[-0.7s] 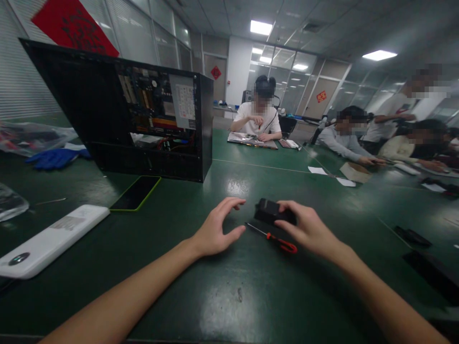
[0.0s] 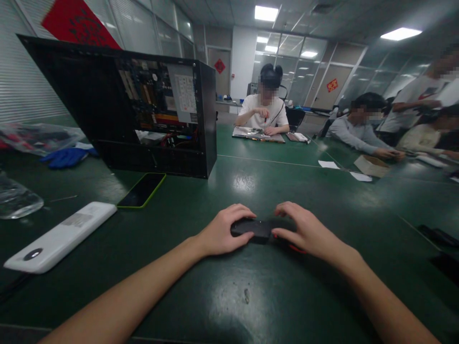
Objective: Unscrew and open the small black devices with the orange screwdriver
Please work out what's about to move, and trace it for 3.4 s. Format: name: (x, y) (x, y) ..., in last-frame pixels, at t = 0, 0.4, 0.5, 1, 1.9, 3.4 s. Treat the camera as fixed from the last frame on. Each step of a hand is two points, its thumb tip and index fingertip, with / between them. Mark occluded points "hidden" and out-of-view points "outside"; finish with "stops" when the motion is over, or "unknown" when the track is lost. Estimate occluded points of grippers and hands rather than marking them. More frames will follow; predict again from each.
orange and black screwdriver: (294, 248) (281, 236) (282, 227) (290, 199) (280, 202) (270, 206)
left hand: (252, 235)/(258, 220) (256, 237)/(258, 223) (256, 237)/(258, 223) (260, 241)/(262, 224) stops
right hand: (273, 233)/(274, 221) (284, 241)/(285, 242) (286, 233)/(286, 235) (286, 187)/(294, 177) (269, 189)/(274, 191) (266, 199)/(263, 199)

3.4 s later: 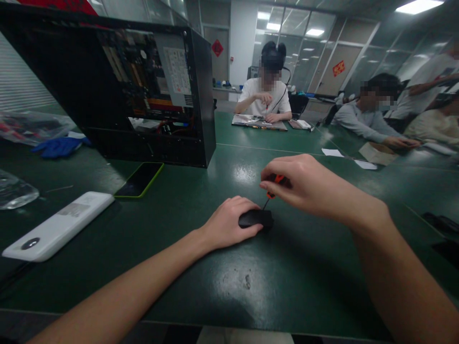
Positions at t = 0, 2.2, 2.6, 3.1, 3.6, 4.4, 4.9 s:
orange and black screwdriver: (273, 189) (281, 182) (280, 181) (282, 184) (282, 182) (276, 183) (273, 189)
right hand: (267, 186)/(264, 187) (272, 189)/(251, 173) (271, 190)/(251, 174) (267, 183)/(251, 179) (271, 186)/(259, 183) (268, 183)/(259, 184) (263, 192)/(264, 193)

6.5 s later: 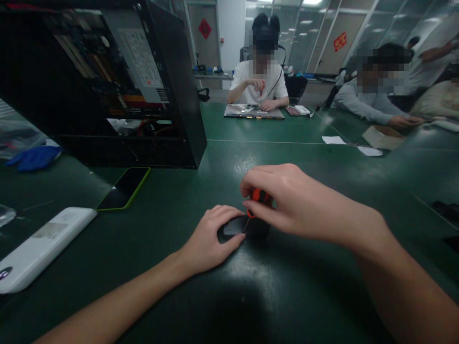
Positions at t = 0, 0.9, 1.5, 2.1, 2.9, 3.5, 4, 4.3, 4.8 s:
orange and black screwdriver: (256, 202) (253, 211) (255, 212) (257, 210) (257, 211) (256, 212) (257, 210) (283, 212) (315, 217)
small black device with green circuit board: (243, 229) (238, 227) (237, 232) (242, 223) (243, 222) (242, 222) (243, 221) (252, 221) (254, 222)
flat black device cover: (243, 226) (237, 225) (236, 231) (241, 221) (242, 220) (241, 220) (241, 219) (252, 218) (254, 220)
left hand: (243, 234)/(247, 217) (245, 232)/(244, 220) (245, 233)/(248, 221) (248, 225)/(250, 213) (247, 226)/(250, 212) (247, 226)/(250, 209) (247, 227)/(250, 213) (253, 229)/(253, 212) (259, 230)/(261, 214)
right hand: (253, 203)/(251, 204) (247, 219)/(237, 216) (240, 219)/(239, 217) (256, 216)/(248, 218) (248, 210)/(248, 216) (257, 217)/(245, 223) (251, 216)/(246, 218) (282, 216)/(284, 223) (317, 224)/(302, 221)

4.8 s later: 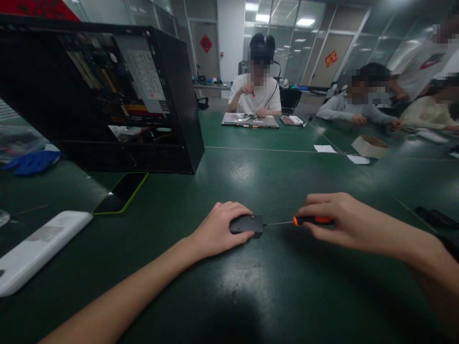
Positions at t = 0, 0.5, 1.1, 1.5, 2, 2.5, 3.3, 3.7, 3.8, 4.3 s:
orange and black screwdriver: (303, 221) (301, 223) (300, 222) (303, 219) (299, 220) (294, 219) (289, 228) (292, 227) (290, 229) (279, 229)
right hand: (304, 227)/(292, 225) (304, 228)/(292, 225) (305, 228)/(292, 225) (310, 226)/(295, 220) (306, 227)/(292, 223) (297, 226)/(293, 226) (294, 235)/(287, 227) (298, 234)/(288, 225) (297, 235)/(287, 228) (280, 235)/(277, 231)

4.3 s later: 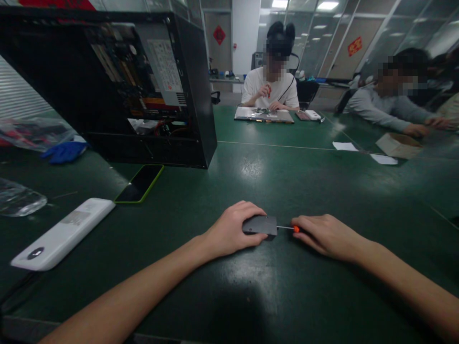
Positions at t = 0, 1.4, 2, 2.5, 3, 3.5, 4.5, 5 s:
orange and black screwdriver: (298, 229) (283, 230) (293, 223) (285, 225) (283, 238) stops
small black device with green circuit board: (260, 227) (253, 228) (254, 229) (253, 228) (253, 228) (253, 228) (373, 181) (387, 189)
flat black device cover: (260, 225) (253, 223) (251, 215) (251, 204) (257, 213) (263, 198) (263, 202) (263, 202)
left hand: (266, 238)/(268, 219) (247, 235)/(250, 216) (247, 224)/(248, 208) (239, 198)/(227, 217) (249, 207)/(249, 207) (244, 208)/(245, 197) (230, 191)/(234, 196) (230, 191)/(234, 196)
right hand: (296, 235)/(291, 230) (282, 238)/(276, 229) (293, 228)/(289, 222) (287, 225)/(283, 221) (269, 227)/(261, 207) (273, 206)/(269, 196) (372, 187)/(385, 169) unknown

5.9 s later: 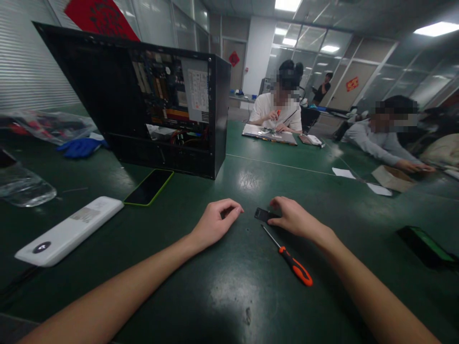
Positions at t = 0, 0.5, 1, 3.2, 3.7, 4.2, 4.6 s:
flat black device cover: (267, 216) (266, 214) (368, 206) hidden hidden hidden hidden
small black device: hidden hidden hidden hidden hidden (339, 247) (242, 233)
left hand: (241, 208)/(243, 214) (242, 211)/(244, 217) (244, 214)/(246, 220) (246, 216)/(247, 223) (246, 217)/(248, 224) (246, 226)/(250, 211) (251, 238)/(255, 225)
right hand: (269, 220)/(269, 208) (270, 221)/(271, 214) (366, 210)/(366, 208) unknown

